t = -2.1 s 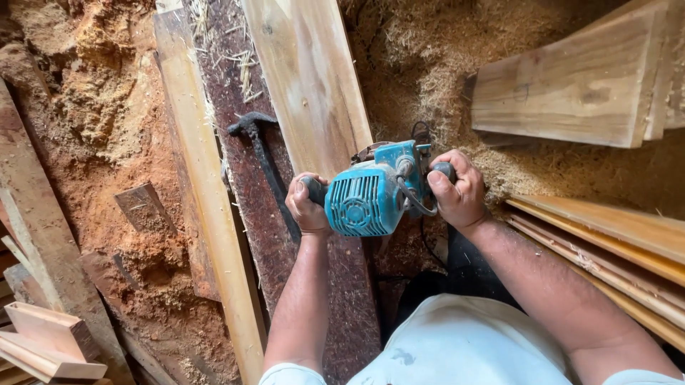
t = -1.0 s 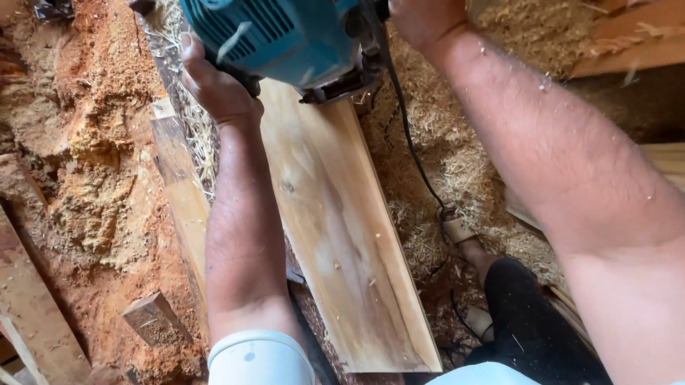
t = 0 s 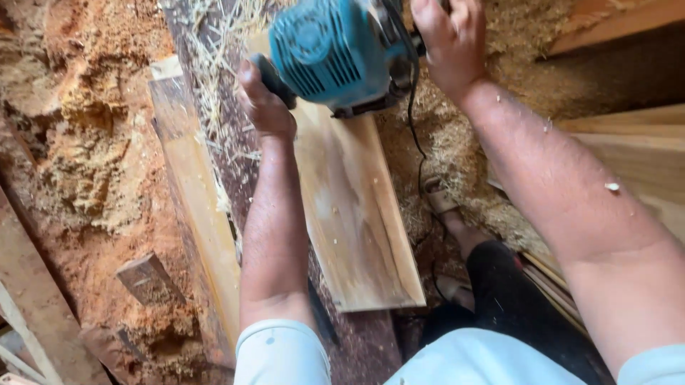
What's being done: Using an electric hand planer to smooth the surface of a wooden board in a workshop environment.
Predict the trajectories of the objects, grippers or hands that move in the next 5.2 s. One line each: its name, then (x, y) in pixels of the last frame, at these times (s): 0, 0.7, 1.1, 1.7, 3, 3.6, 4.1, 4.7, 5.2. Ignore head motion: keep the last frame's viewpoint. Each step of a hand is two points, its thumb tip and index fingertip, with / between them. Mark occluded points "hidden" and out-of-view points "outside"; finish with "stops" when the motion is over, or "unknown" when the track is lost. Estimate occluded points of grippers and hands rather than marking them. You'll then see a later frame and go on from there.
blue electric router (hand planer): (337, 56) outside outside outside stops
wooden board with pale and dark streaks: (342, 182) (342, 182) (342, 182) (348, 170) (394, 374) outside outside outside hidden
left hand: (242, 66)/(272, 74) outside outside (354, 342)/(325, 332) outside outside outside outside outside
right hand: outside outside outside (414, 297)/(425, 290) outside outside outside outside (496, 378)/(489, 356)

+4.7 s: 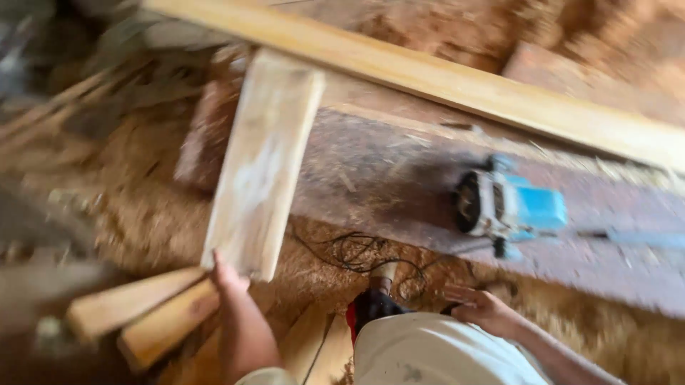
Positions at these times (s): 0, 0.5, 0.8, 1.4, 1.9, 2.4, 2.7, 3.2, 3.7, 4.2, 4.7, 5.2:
wooden board with pale and dark streaks: (262, 166) hidden hidden hidden hidden hidden hidden (409, 140) stops
cracked wooden board with a dark knot: outside outside outside outside outside (654, 324) (655, 301) (674, 321) (663, 307) (658, 305) (637, 300) (632, 295)
dark claw hammer: (648, 238) (648, 238) (648, 238) (648, 238) (648, 238) (648, 238) (648, 238) (648, 238) (648, 238) (668, 225) (594, 254) (631, 224)
left hand: (214, 248)/(221, 258) (460, 292)/(455, 284) (586, 303)/(574, 291) (587, 311)/(579, 300) (667, 365)/(675, 328) outside/(648, 286) outside/(659, 270) (646, 268)/(628, 250) (599, 262)/(582, 266) (635, 226)/(635, 214) (583, 266)/(583, 252) (619, 244)/(621, 228)
right hand: (453, 313)/(444, 292) (559, 367)/(555, 360) outside outside outside outside/(676, 350) outside outside outside (652, 302)/outside (646, 287)/outside (645, 288)/outside

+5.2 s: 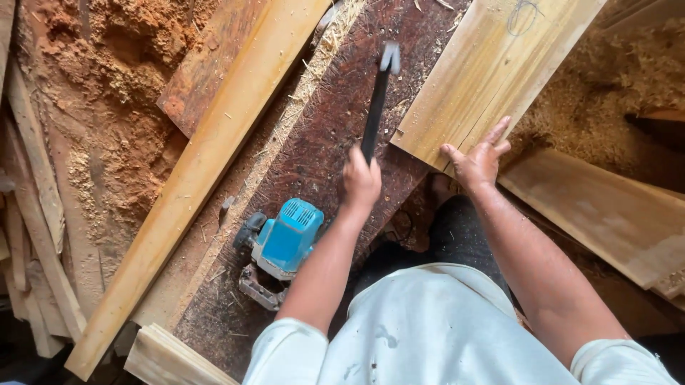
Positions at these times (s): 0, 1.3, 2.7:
blue electric router (hand planer): (280, 249) (314, 245) (609, 67)
cracked wooden board with a dark knot: (492, 70) (469, 51) (469, 51)
dark claw hammer: (377, 105) (383, 62) (383, 62)
left hand: (377, 164)/(362, 149) (272, 225)/(265, 224) outside
right hand: (443, 144)/(513, 118) (350, 265)/(361, 249) outside/(682, 84)

